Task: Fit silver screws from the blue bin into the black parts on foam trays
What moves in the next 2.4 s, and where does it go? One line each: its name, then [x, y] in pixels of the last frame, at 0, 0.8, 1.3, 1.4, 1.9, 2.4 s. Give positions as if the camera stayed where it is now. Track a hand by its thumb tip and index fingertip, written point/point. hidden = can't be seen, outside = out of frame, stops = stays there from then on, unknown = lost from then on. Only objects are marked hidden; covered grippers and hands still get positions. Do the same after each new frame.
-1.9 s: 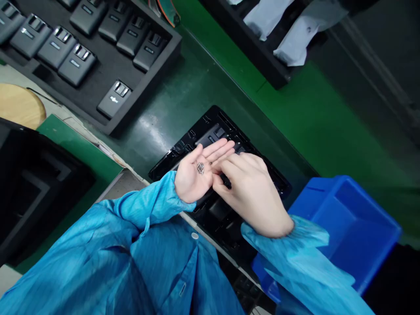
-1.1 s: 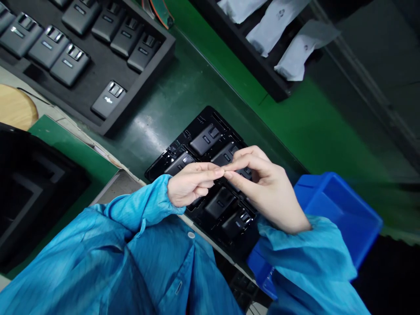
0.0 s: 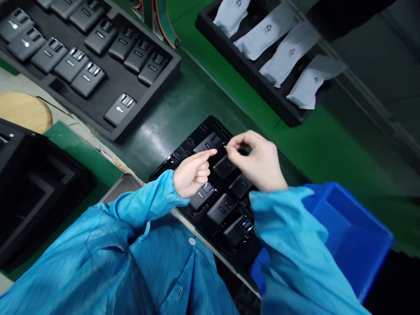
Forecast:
left hand: [210, 154]/[216, 153] [202, 151]/[209, 146] [198, 146]/[205, 143] [187, 144]/[191, 145] [361, 233]/[394, 251] [394, 306]/[389, 284]
right hand: [229, 149]/[227, 151] [215, 135]/[216, 135] [249, 133]/[253, 138] [268, 189]/[269, 195] outside outside

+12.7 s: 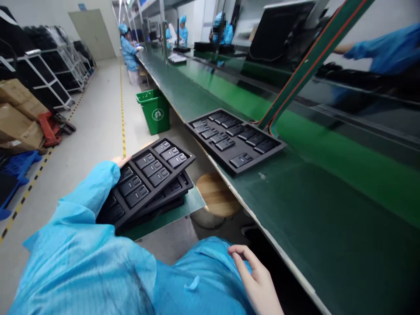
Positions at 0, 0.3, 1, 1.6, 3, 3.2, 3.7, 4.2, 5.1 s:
black foam tray of twelve parts: hidden [140, 185] [193, 189] [340, 241] [330, 231] [312, 229] [297, 232] [350, 293] outside
right hand: [232, 252]/[229, 254] [202, 240]/[204, 245] [236, 197]/[232, 186] [390, 226]/[387, 223] outside outside outside outside outside

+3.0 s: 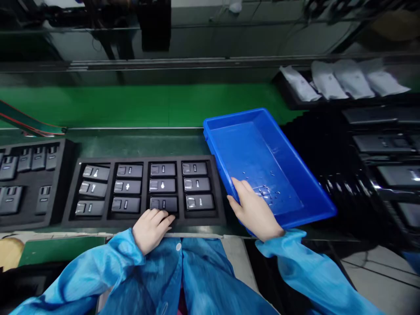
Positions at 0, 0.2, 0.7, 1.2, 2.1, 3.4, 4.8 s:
blue plastic bin: [266, 171] [262, 172] [209, 144] [186, 136] [183, 119] [164, 133] [178, 99]
black foam tray of twelve parts: [144, 191] [139, 201] [136, 215] [177, 207] [185, 209] stops
left hand: [170, 222]/[174, 216] [162, 239]/[168, 231] [156, 258]/[168, 247] [209, 244]/[215, 235] [137, 148]/[128, 128] [132, 152]/[127, 139] unknown
right hand: [231, 193]/[229, 179] [231, 197]/[226, 182] [222, 181]/[209, 171] [204, 160]/[201, 163] [233, 145]/[232, 149] [186, 154]/[189, 156] [212, 149]/[211, 155]

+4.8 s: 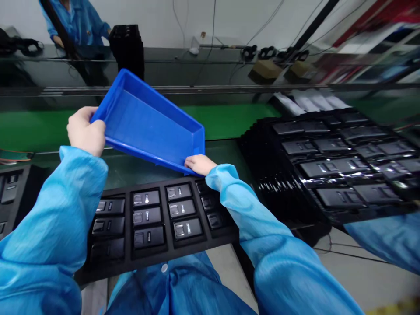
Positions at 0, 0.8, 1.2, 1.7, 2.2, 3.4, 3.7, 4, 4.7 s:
blue plastic bin: [151, 123] [150, 142] [151, 153] stops
black foam tray of twelve parts: [164, 223] [164, 223] [164, 223] [164, 221] [183, 209] [197, 202] stops
large handful of silver screws: hidden [178, 150] [181, 144] [174, 161] [206, 153] [137, 249] [133, 249] [138, 250] [134, 257]
right hand: [185, 163]/[186, 169] [165, 137]/[174, 148] [177, 121]/[179, 137] [168, 157]/[172, 163] [207, 128]/[205, 149] [162, 229]/[133, 251] [129, 241]/[124, 240] [133, 253]/[131, 258] [131, 256]/[132, 261]

